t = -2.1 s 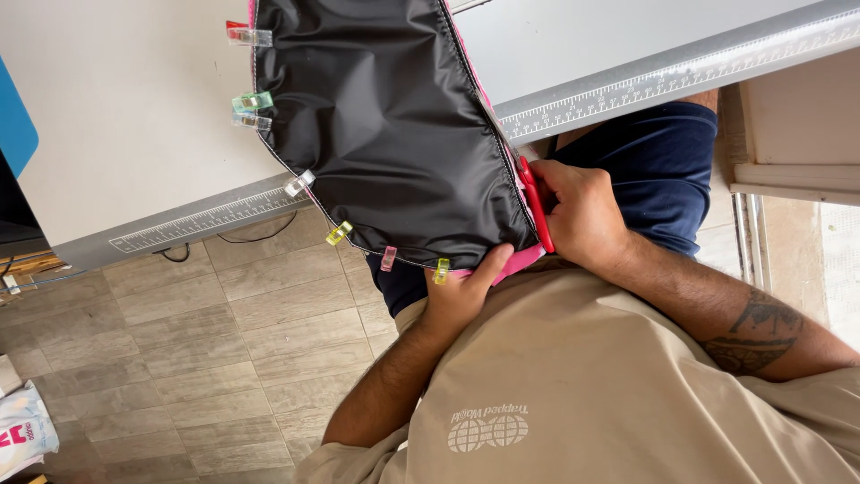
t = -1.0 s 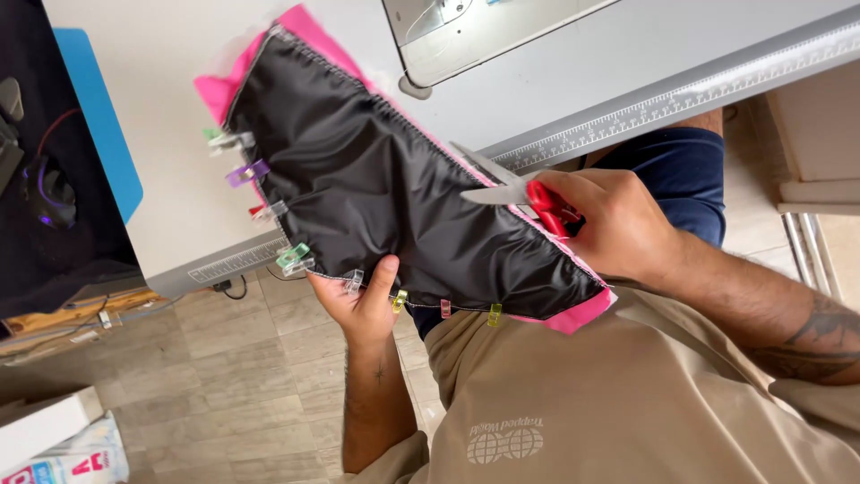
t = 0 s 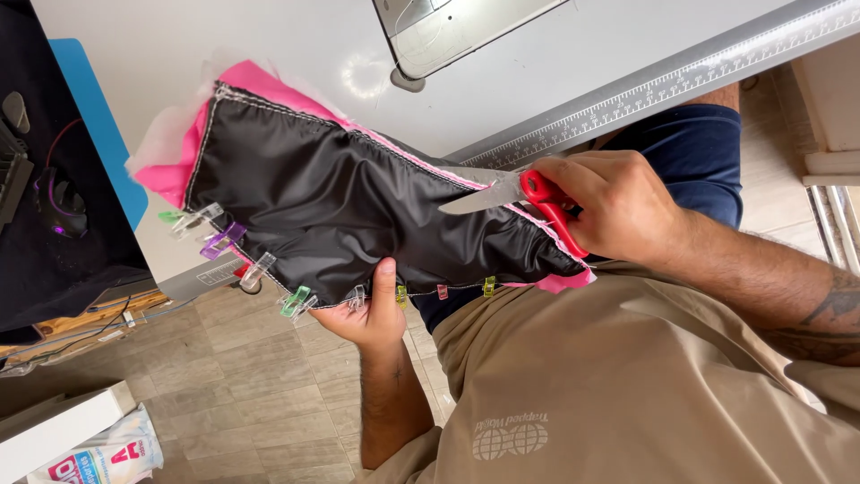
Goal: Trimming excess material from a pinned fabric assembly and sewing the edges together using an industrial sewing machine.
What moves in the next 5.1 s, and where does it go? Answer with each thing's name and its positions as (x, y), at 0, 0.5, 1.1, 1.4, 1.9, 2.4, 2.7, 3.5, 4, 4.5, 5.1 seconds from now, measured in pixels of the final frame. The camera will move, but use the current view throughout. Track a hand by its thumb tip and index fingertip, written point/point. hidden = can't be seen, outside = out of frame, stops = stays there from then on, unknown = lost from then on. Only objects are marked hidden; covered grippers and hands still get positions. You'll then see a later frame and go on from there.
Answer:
black and pink fabric panel: (343, 199) (393, 198) (454, 220) (473, 222) (474, 224) (478, 228) (466, 227) (258, 186) (282, 172) (375, 214) (388, 214)
red-handled scissors: (531, 186) (564, 152) (499, 193) (498, 169) (490, 169) (481, 169) (545, 151) outside (564, 88) (516, 166) (506, 165)
pink fabric scrap: hidden hidden hidden hidden hidden (431, 137) (448, 92) stops
yellow sewing clip: (489, 286) (496, 294) (526, 281) (531, 275) (532, 274) (535, 274) (530, 272) (346, 136) (370, 129) (478, 244) (487, 246)
pink sewing clip: (442, 292) (451, 297) (485, 270) (490, 265) (493, 266) (496, 267) (488, 267) (354, 183) (373, 179) (443, 255) (452, 257)
yellow sewing clip: (402, 293) (412, 297) (447, 260) (453, 253) (455, 256) (459, 258) (451, 261) (344, 224) (359, 219) (405, 265) (413, 266)
clear sewing clip: (356, 296) (368, 294) (410, 247) (417, 241) (417, 246) (421, 246) (409, 254) (317, 254) (327, 248) (360, 262) (369, 262)
left hand: (382, 267)/(301, 265) (396, 265)/(331, 249) (381, 161)/(340, 116) (408, 146)/(356, 99) (403, 151)/(324, 92) (423, 160)/(243, 65) (392, 162)/(177, 98) (123, 241)/(78, 245) (225, 152)/(211, 149) (337, 180)/(320, 188) (356, 170)/(339, 181)
right hand: (542, 191)/(533, 175) (549, 200)/(549, 157) (504, 220)/(506, 201) (508, 213)/(518, 161) (498, 205)/(506, 157) (489, 214)/(495, 152) (531, 199)/(542, 122) outside (593, 150)/(597, 59) (585, 197)/(548, 127) (588, 192)/(534, 131)

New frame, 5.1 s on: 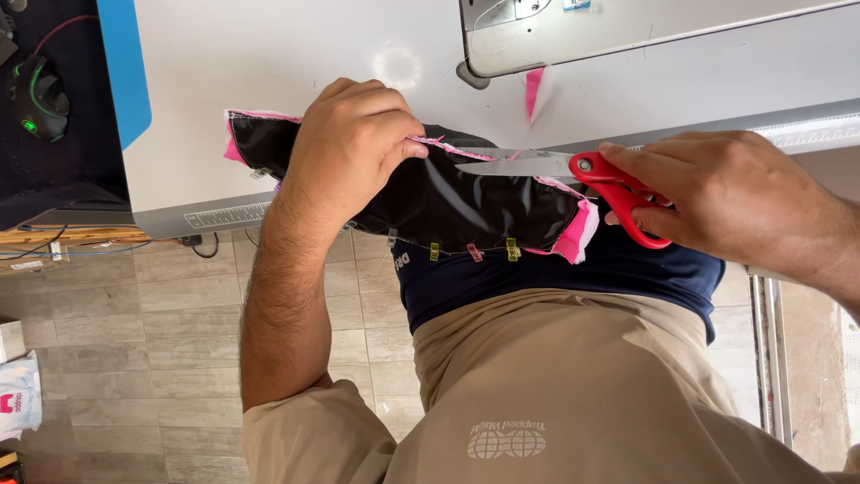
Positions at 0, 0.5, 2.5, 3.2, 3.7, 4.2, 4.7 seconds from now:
black and pink fabric panel: (433, 192) (426, 179) (263, 86) stops
red-handled scissors: (586, 167) (598, 153) hidden outside stops
yellow sewing clip: (512, 249) (515, 239) (369, 23) stops
pink sewing clip: (474, 251) (479, 250) (372, 79) stops
yellow sewing clip: (434, 251) (438, 253) (358, 129) stops
clear sewing clip: (392, 237) (396, 243) (325, 163) stops
left hand: (428, 137)/(410, 142) (426, 127)/(351, 123) (354, 47)/(313, 14) (528, 92)/outside (647, 149)/(600, 34) (690, 143)/(665, 66) (578, 72)/(523, 64)
right hand: (637, 215)/(607, 146) (628, 194)/(607, 142) unknown

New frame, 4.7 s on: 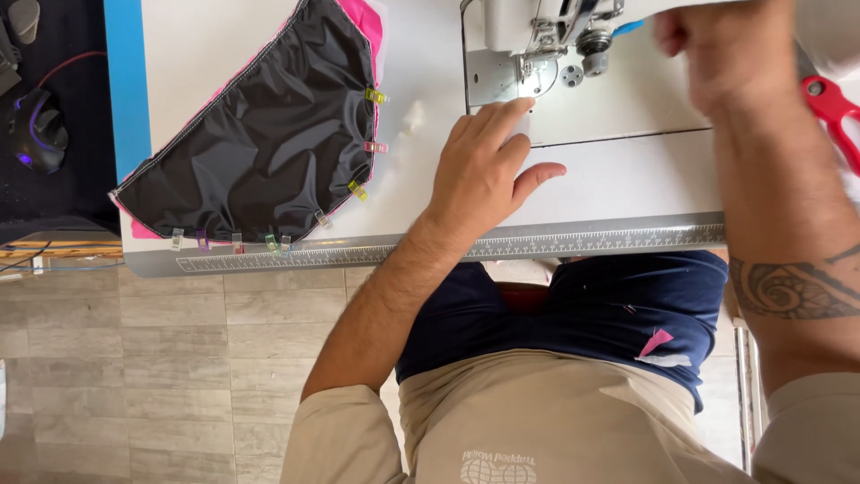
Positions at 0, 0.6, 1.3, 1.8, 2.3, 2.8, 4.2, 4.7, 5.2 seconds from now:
black and pink fabric panel: (269, 145) (269, 145) (269, 145) (269, 145) (293, 140) (407, 255) (409, 252) (418, 225) (403, 242)
yellow sewing clip: (375, 95) (375, 95) (375, 95) (375, 95) (381, 106) (503, 173) (518, 164) (529, 125) (523, 164)
pink sewing clip: (376, 147) (376, 147) (376, 147) (376, 147) (378, 157) (507, 222) (529, 214) (532, 177) (518, 216)
yellow sewing clip: (357, 191) (357, 191) (357, 191) (357, 191) (360, 198) (502, 268) (519, 264) (523, 229) (498, 262)
clear sewing clip: (322, 219) (322, 219) (322, 219) (322, 219) (400, 266) (474, 311) (492, 309) (494, 273) (463, 300)
left hand: (570, 173)/(518, 158) (576, 168)/(517, 145) (574, 165)/(515, 145) (556, 184)/(506, 204) (331, 56)/(342, 36) (458, 116)/(464, 117) (473, 200)/(494, 112) (471, 164)/(503, 72) (459, 187)/(507, 107)
right hand: (675, 26)/(680, 34) (598, 105)/(600, 117) (644, 33)/(631, 42) (561, 114)/(570, 132) (555, 183)/(563, 165) (544, 204)/(535, 179) (535, 175)/(522, 147) (550, 138)/(532, 93) (557, 137)/(553, 108)

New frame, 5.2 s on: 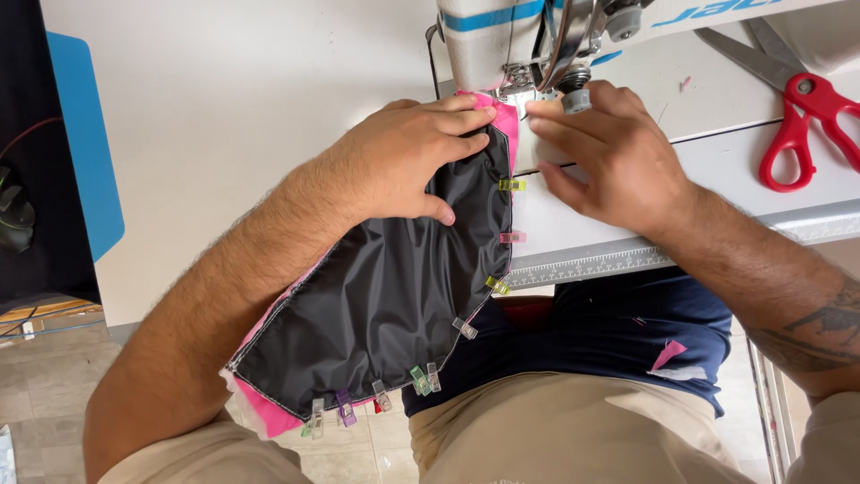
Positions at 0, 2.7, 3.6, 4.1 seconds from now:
black and pink fabric panel: (396, 276) (402, 243) (406, 253) (407, 251)
yellow sewing clip: (512, 184) (511, 164) (515, 154) (516, 150)
pink sewing clip: (512, 237) (517, 208) (520, 203) (522, 199)
yellow sewing clip: (497, 285) (508, 252) stops
clear sewing clip: (465, 328) (477, 295) stops
left hand: (448, 220)/(488, 133) (435, 202)/(476, 120) (420, 201)/(485, 147) (420, 197)/(484, 146)

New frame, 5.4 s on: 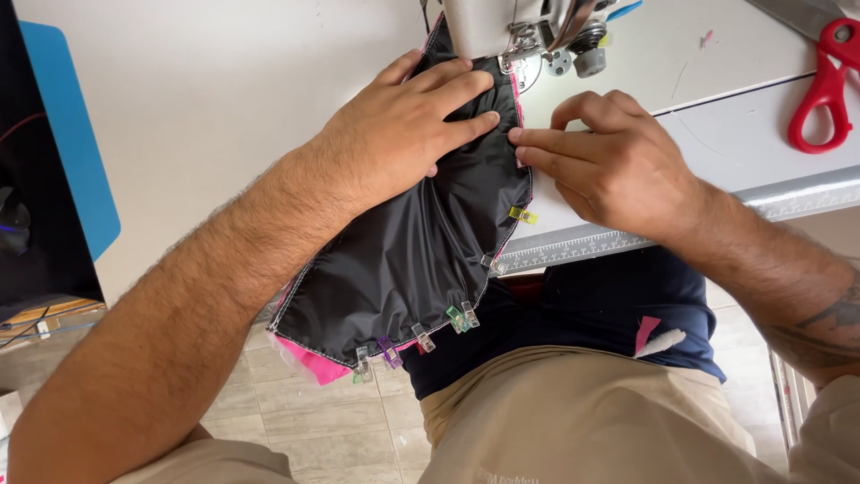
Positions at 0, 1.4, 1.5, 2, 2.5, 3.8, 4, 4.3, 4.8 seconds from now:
black and pink fabric panel: (417, 226) (406, 213) (406, 213) (408, 225) (413, 227) (415, 199) (418, 196) (415, 190) (419, 188)
pink sewing clip: (521, 161) (560, 102) (566, 102) (581, 89) stops
yellow sewing clip: (523, 215) (518, 182) (519, 179) (515, 200) (523, 191) (520, 155) (524, 147) (519, 140) (520, 138)
clear sewing clip: (493, 263) (489, 231) (489, 229) (484, 249) (497, 241) (495, 208) (497, 201) (497, 196) (499, 194)
left hand: (423, 169)/(493, 113) (414, 208)/(482, 139) (413, 207)/(482, 138) (412, 218)/(484, 154) (423, 218)/(486, 148) (421, 191)/(480, 118) (422, 185)/(477, 112) (421, 184)/(486, 103) (428, 182)/(503, 112)
right hand: (538, 151)/(522, 146) (576, 119)/(573, 75) (575, 118)/(573, 72) (576, 118)/(571, 80) (549, 143)/(526, 129) (549, 161)/(524, 135) (551, 152)/(535, 125) stops

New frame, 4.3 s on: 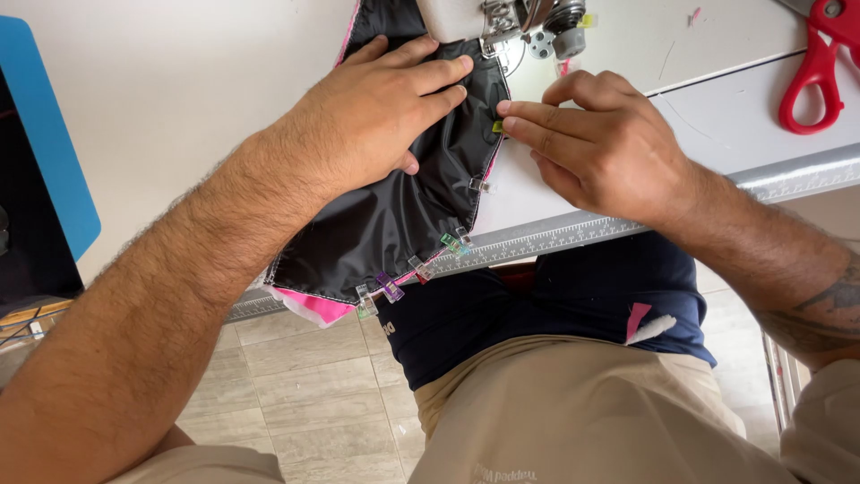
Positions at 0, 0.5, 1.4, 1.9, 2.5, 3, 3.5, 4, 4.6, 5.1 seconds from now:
black and pink fabric panel: (396, 179) (400, 178) (374, 146) (377, 148) (373, 146) (408, 165) (427, 176) (425, 159) (419, 151) (418, 122)
yellow sewing clip: (500, 126) (501, 124) (488, 95) (510, 79) (538, 58) (538, 58) (538, 58) (538, 58) hidden hidden
clear sewing clip: (480, 184) (481, 182) (460, 149) (460, 150) (459, 140) (490, 131) (501, 114) (498, 109) (598, 29) (598, 29)
left hand: (404, 173)/(468, 88) (411, 171)/(484, 97) (382, 134)/(461, 68) (382, 133)/(470, 74) (385, 126)/(468, 65) (413, 160)/(464, 65) (436, 149)/(464, 101) (446, 151)/(465, 128) (448, 151)/(469, 127) (451, 117)/(471, 95)
right hand: (533, 139)/(507, 117) (529, 136)/(510, 114) (530, 137)/(502, 98) (528, 137)/(537, 90) (511, 150)/(489, 100) (511, 142)/(496, 92) (525, 124)/(516, 78) (523, 131)/(513, 114) (515, 177)/(501, 132) (522, 144)/(517, 109)

